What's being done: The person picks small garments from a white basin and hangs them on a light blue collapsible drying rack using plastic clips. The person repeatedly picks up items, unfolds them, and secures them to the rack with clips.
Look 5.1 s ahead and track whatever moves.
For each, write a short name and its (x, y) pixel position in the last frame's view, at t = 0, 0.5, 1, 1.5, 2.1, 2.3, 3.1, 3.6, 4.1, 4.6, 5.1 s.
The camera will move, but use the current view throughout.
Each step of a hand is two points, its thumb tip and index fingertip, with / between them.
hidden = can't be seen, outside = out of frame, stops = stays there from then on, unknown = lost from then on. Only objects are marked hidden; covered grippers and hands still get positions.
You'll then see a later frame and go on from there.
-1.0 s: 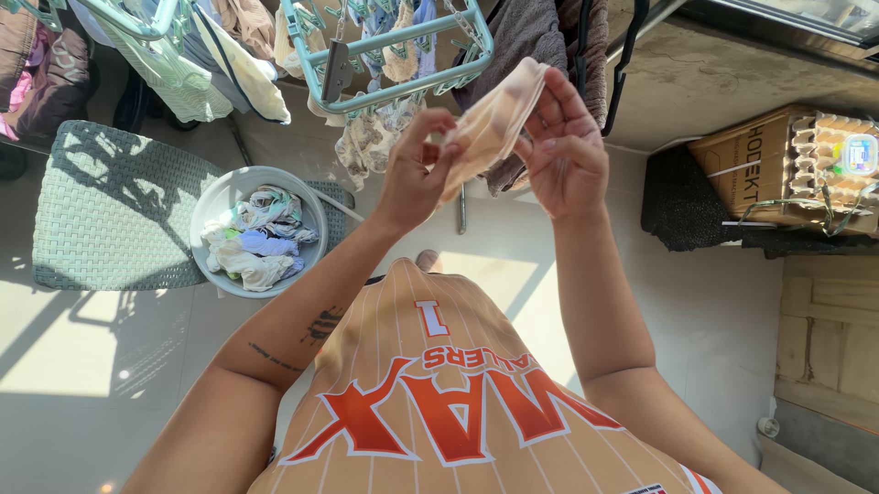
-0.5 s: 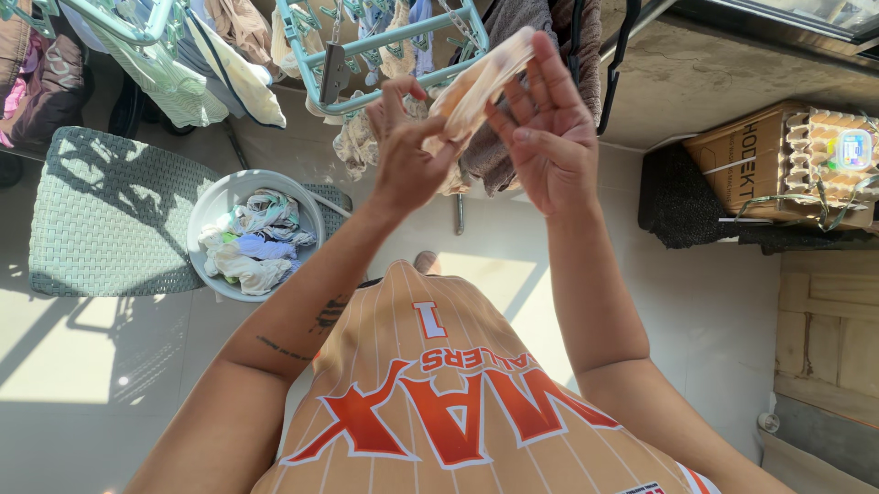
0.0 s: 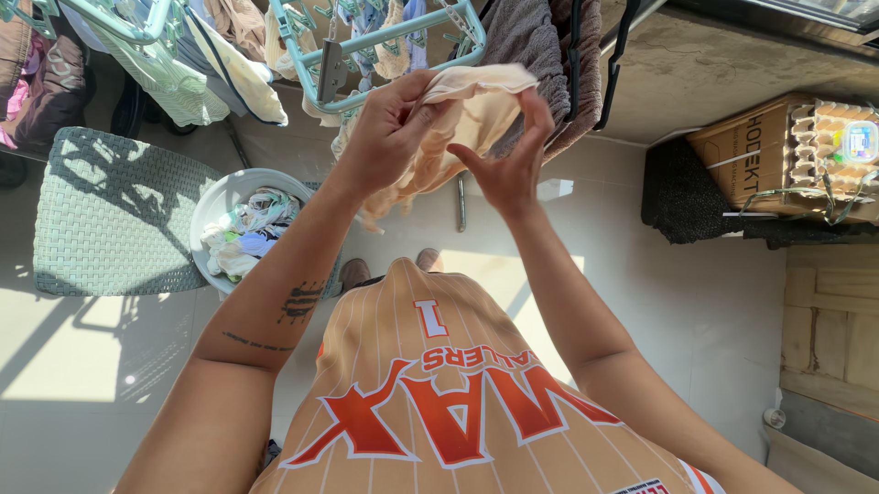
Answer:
small peach garment: (453, 130) (435, 122) (450, 155) (468, 152) (468, 164) (467, 177) (437, 157) (433, 159) (420, 156) (389, 148) (407, 155)
left hand: (443, 104)/(456, 82) (426, 120)/(442, 89) (469, 163)/(454, 123) (486, 188)/(478, 112) (454, 146)/(452, 113) (449, 180)/(454, 96) (453, 163)/(463, 145) (426, 146)/(428, 133) (423, 135)/(420, 121) (408, 143)/(389, 112) (424, 160)/(412, 118)
right hand: (448, 148)/(521, 94) (526, 130)/(524, 127) (478, 158)/(482, 122) (478, 179)/(479, 118) (500, 166)/(484, 112) (490, 173)/(463, 128) (476, 164)/(489, 152) (475, 152)/(475, 150) (463, 161)/(463, 154) (567, 118)/(551, 136) (444, 161)/(438, 154)

